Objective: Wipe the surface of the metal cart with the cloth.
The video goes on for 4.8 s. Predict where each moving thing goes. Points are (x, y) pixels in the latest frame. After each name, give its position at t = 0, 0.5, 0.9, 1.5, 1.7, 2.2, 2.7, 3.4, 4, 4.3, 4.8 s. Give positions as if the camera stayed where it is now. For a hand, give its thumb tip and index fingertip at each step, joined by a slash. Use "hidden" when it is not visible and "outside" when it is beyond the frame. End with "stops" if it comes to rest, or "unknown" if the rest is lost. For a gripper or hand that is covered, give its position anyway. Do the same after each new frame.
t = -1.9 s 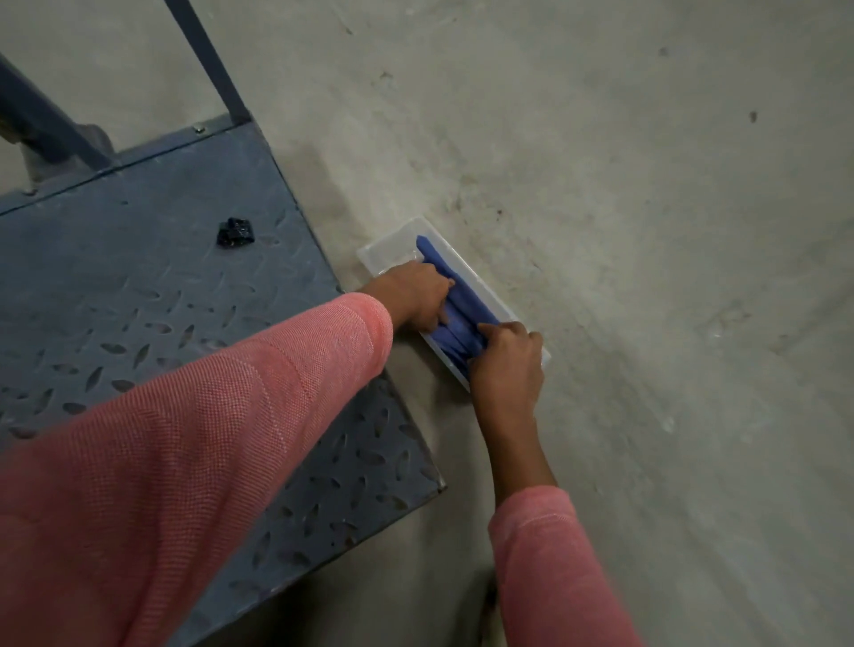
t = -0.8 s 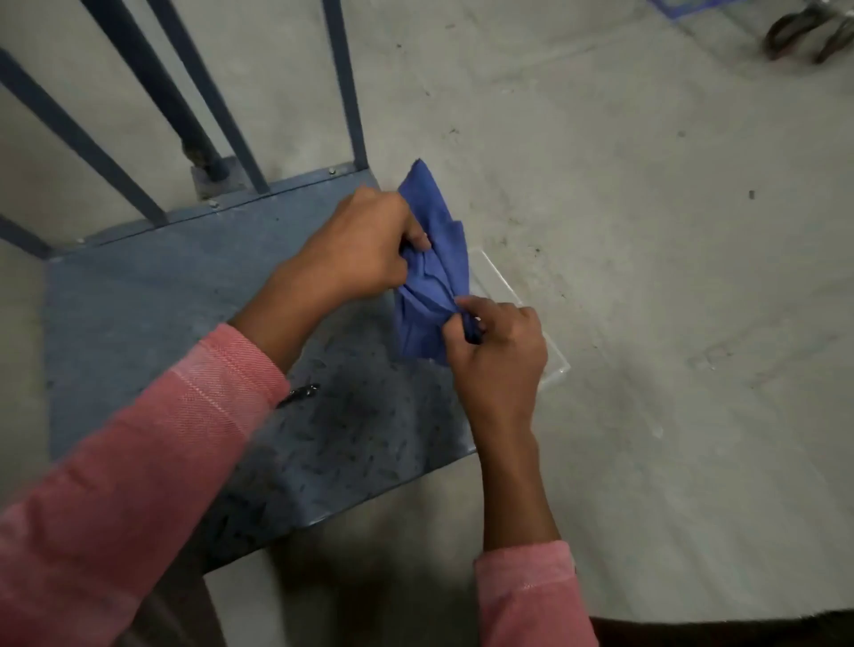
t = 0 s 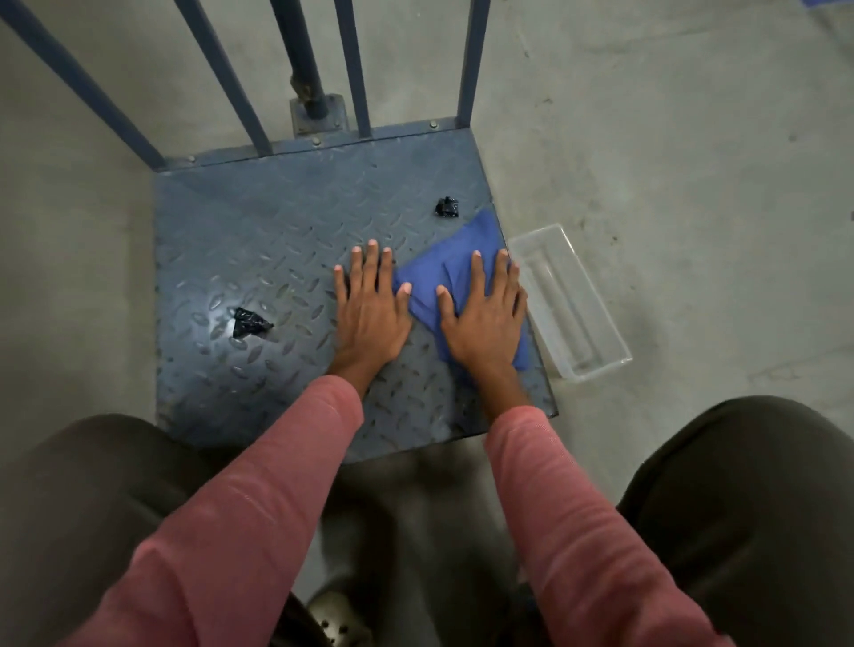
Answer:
blue cloth: (460, 280) (485, 234) (435, 232) (422, 212) (438, 177) (442, 193) (433, 238) (466, 227) (464, 284) (458, 330) (468, 329)
crumpled black plastic scrap: (447, 207) (445, 207) (392, 242) (404, 271) (432, 312) (432, 312) (432, 312) (432, 312) (432, 312) (445, 360) (454, 405)
left hand: (403, 284)/(383, 256) (391, 280)/(372, 243) (393, 280)/(371, 243) (393, 280)/(371, 243) (393, 281)/(371, 241) (393, 278)/(371, 240) (393, 280)/(371, 245) (381, 277)/(372, 252) (368, 340)/(350, 296) (378, 367)/(350, 306) (389, 354)/(351, 307)
right hand: (445, 291)/(481, 259) (476, 244)/(501, 209) (455, 242)/(433, 203) (439, 223)/(404, 198) (452, 184)/(428, 153) (458, 194)/(433, 170) (443, 234)/(411, 221) (478, 212)/(459, 193) (479, 275)/(454, 255) (468, 340)/(427, 321) (481, 345)/(440, 318)

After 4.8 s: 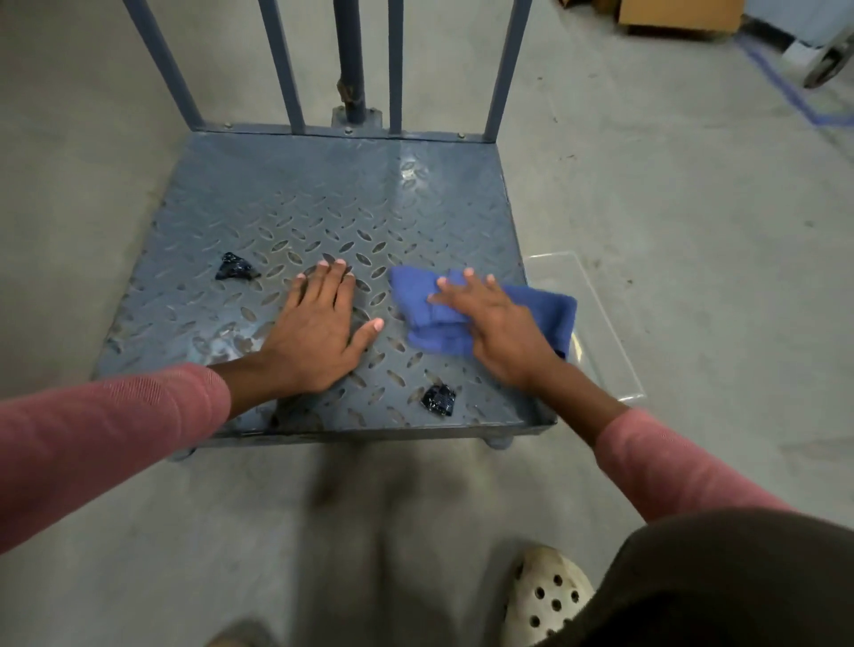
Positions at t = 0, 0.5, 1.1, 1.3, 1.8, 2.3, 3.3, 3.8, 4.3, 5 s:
blue cloth: (467, 315) (455, 376) (452, 410) (486, 302) (481, 299) (473, 266) (440, 220) (443, 234) (447, 237) (457, 250)
crumpled black plastic scrap: (439, 399) (430, 434) (406, 537) stops
left hand: (377, 319)/(347, 274) (368, 324)/(342, 282) (370, 322)/(345, 279) (376, 317)/(347, 280) (372, 321)/(343, 292) (375, 305)/(343, 255) (373, 274)/(344, 231) (359, 272)/(340, 283) (360, 286)/(341, 253) (365, 275)/(345, 240)
right hand: (478, 335)/(439, 299) (472, 398)/(421, 360) (472, 414)/(418, 384) (483, 312)/(479, 275) (483, 308)/(489, 272) (474, 270)/(473, 244) (430, 224)/(421, 197) (428, 238)/(424, 211) (429, 234)/(429, 207) (438, 245)/(448, 217)

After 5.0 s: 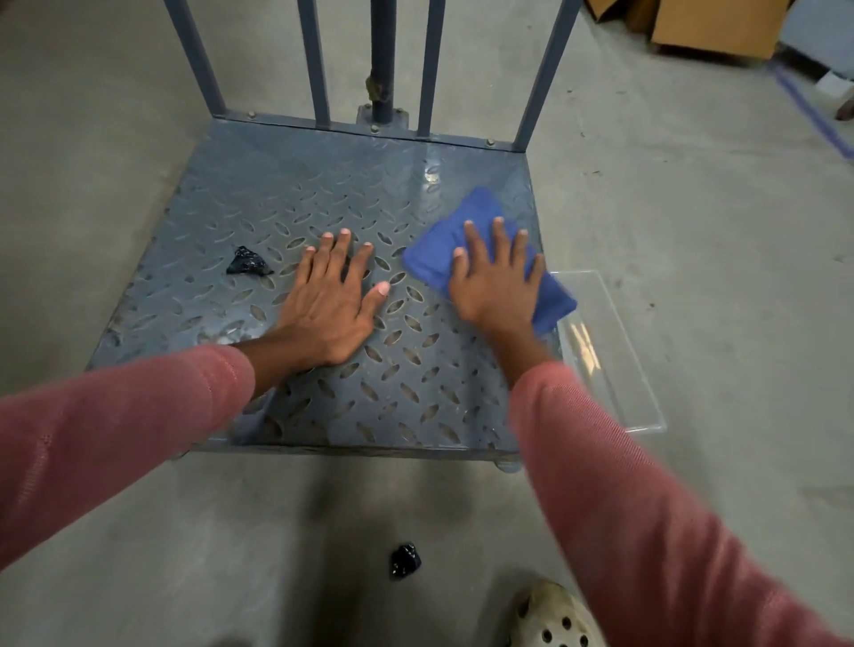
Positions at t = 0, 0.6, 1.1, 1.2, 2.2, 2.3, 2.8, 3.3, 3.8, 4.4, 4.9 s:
blue cloth: (480, 260) (475, 243) (496, 220) (493, 228) (495, 206) (493, 203) (477, 194) (466, 188) (474, 167) (445, 181) (445, 173)
left hand: (383, 280)/(364, 241) (379, 228)/(361, 238) (393, 254)/(378, 215) (390, 253)/(377, 213) (383, 207)/(362, 200) (382, 204)/(357, 191) (384, 201)/(354, 162) (383, 202)/(353, 160) (383, 228)/(372, 194) (392, 260)/(374, 198) (393, 259)/(372, 192)
right hand: (461, 254)/(473, 226) (454, 237)/(466, 211) (478, 214)/(491, 192) (472, 223)/(486, 200) (477, 203)/(491, 179) (477, 201)/(490, 177) (465, 201)/(463, 173) (451, 199)/(450, 170) (453, 168)/(457, 148) (419, 184)/(422, 161) (415, 173)/(425, 153)

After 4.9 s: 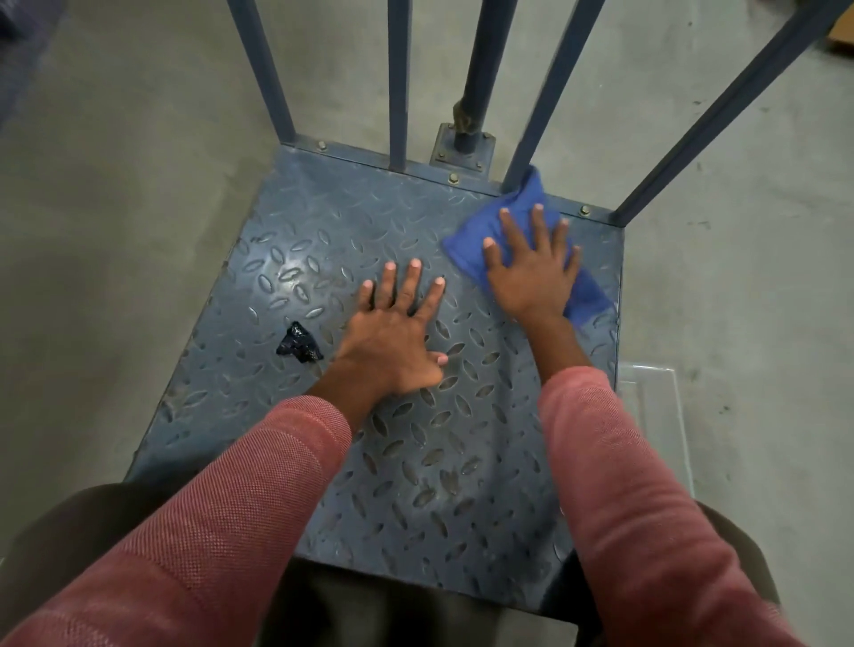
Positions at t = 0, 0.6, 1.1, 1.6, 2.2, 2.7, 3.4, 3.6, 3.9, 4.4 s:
blue cloth: (523, 248) (513, 331) (518, 363) (562, 372) (505, 503) (500, 406) (488, 260) (530, 261) (531, 256) (456, 293)
left hand: (447, 352)/(437, 270) (446, 353)/(437, 275) (435, 361)/(429, 300) (427, 418)/(418, 354) (412, 430)/(414, 370) (384, 421)/(412, 370) (424, 358)/(389, 267) stops
right hand: (489, 245)/(505, 216) (507, 329)/(487, 314) (520, 375)/(496, 348) (542, 376)/(534, 344) (491, 543)/(473, 471) (471, 416)/(513, 373) (494, 274)/(477, 233) (502, 271)/(501, 233) (503, 260)/(490, 225) (452, 299)/(418, 267)

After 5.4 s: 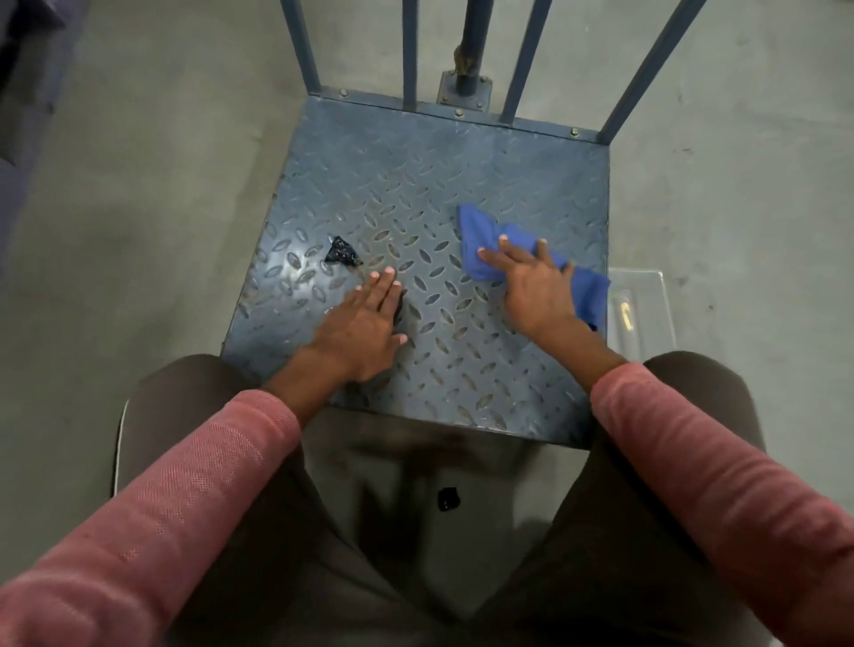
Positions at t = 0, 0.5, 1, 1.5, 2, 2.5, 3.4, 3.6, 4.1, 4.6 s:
blue cloth: (523, 264) (469, 309) (453, 318) (445, 344) (433, 365) (449, 322) (477, 320) (471, 292) (468, 308) (477, 268)
left hand: (404, 330)/(393, 275) (399, 336)/(398, 273) (397, 344)/(392, 279) (394, 359)/(391, 279) (385, 349)/(393, 283) (382, 346)/(393, 296) (392, 337)/(391, 280) (403, 322)/(393, 273) (408, 293)/(388, 256) (418, 296)/(390, 246)
right hand: (510, 289)/(484, 254) (471, 342)/(444, 302) (466, 337)/(442, 301) (458, 379)/(428, 337) (454, 404)/(422, 349) (466, 324)/(439, 307) (442, 311)/(477, 280) (435, 284)/(457, 250) (435, 304)/(461, 270) (445, 263)/(470, 229)

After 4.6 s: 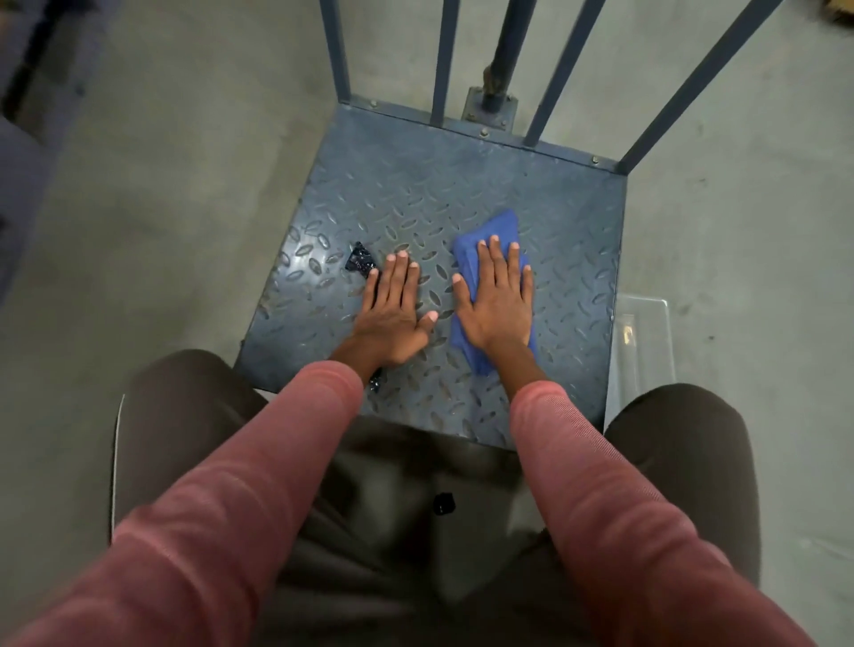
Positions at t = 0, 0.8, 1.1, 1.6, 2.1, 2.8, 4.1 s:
blue cloth: (491, 287) (484, 232) (465, 210) (462, 180) (415, 171) (368, 158) (492, 186)
left hand: (433, 309)/(409, 259) (444, 323)/(412, 255) (447, 317)/(409, 251) (453, 360)/(414, 248) stops
right hand: (461, 279)/(487, 248) (459, 224)/(470, 195) (433, 212)/(436, 180) (421, 176)/(428, 145) (381, 175)/(377, 148) (335, 170)/(325, 144) (469, 182)/(464, 161)

